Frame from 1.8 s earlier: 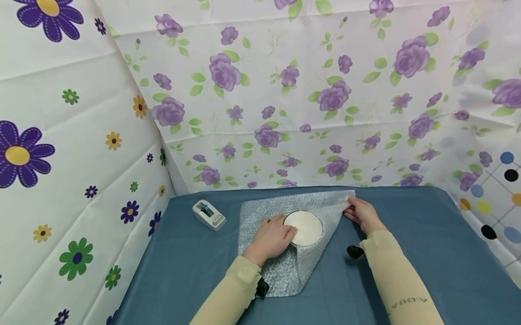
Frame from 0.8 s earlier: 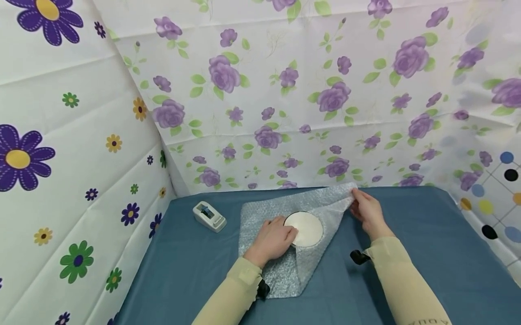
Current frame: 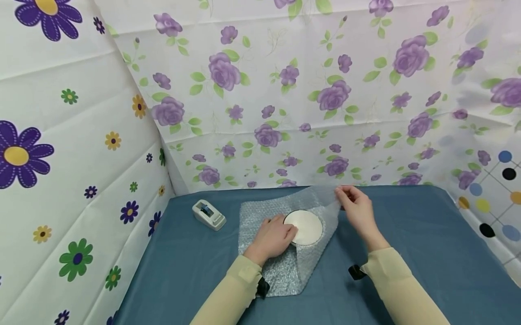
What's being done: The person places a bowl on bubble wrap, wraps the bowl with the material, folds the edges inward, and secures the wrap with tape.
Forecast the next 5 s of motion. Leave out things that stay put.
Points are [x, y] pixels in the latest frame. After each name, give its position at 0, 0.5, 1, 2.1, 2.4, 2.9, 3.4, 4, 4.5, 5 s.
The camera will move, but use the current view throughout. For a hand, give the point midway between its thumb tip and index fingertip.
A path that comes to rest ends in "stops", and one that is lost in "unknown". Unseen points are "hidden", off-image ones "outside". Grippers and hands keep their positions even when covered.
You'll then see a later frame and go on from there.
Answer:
left hand: [289, 232] [290, 230] [290, 230] [282, 218] stops
right hand: [331, 189] [315, 207] [313, 210] [304, 216] [297, 224] [295, 230] [295, 231] [298, 232] [302, 236] [305, 241]

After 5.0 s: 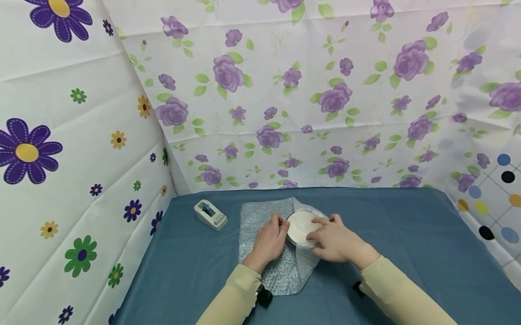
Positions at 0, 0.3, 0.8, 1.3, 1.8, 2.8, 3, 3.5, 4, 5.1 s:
left hand: [282, 221] [282, 221] [266, 211] [245, 206] [244, 204] [245, 205] [247, 207] [248, 207] [263, 203] [284, 216]

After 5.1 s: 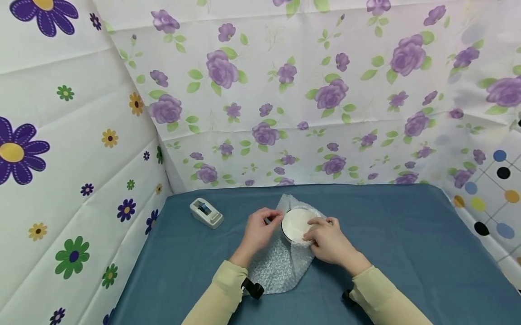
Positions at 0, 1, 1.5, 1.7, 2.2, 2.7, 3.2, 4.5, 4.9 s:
left hand: [280, 214] [289, 223] [290, 228] [290, 229] [291, 235] [292, 230] [291, 227] [244, 240] [237, 245]

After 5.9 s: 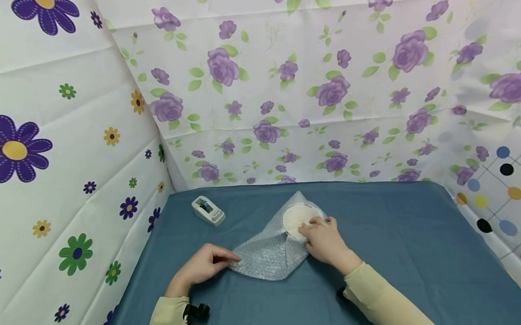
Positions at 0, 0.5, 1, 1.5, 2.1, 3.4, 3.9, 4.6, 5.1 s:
bubble wrap sheet: [282, 241] [283, 238] [286, 234] [293, 230] [298, 229] [300, 224] stops
left hand: [234, 258] [234, 250] [240, 235] [260, 222] [279, 219] [289, 218] [290, 218] [296, 217] [298, 226]
right hand: [299, 233] [298, 233] [298, 234] [299, 234] [298, 234] [298, 235] [302, 234] [311, 230] [311, 230]

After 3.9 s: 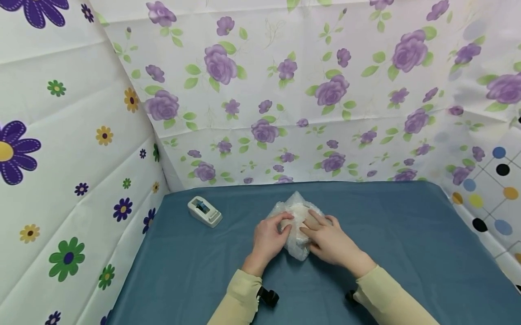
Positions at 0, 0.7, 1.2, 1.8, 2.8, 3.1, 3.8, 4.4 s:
left hand: [289, 219] [295, 217] [296, 227] [294, 233] [294, 234] [294, 234] [257, 209] [209, 214]
right hand: [300, 234] [310, 230] [310, 230] [309, 228] [300, 238] [299, 238] [296, 237] unknown

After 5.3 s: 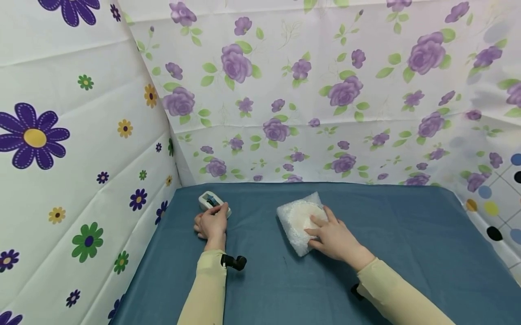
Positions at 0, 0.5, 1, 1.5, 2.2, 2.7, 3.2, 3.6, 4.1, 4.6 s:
left hand: [222, 205] [223, 206] [224, 206] [220, 203] [228, 216] [233, 223] [231, 227] [227, 229] stops

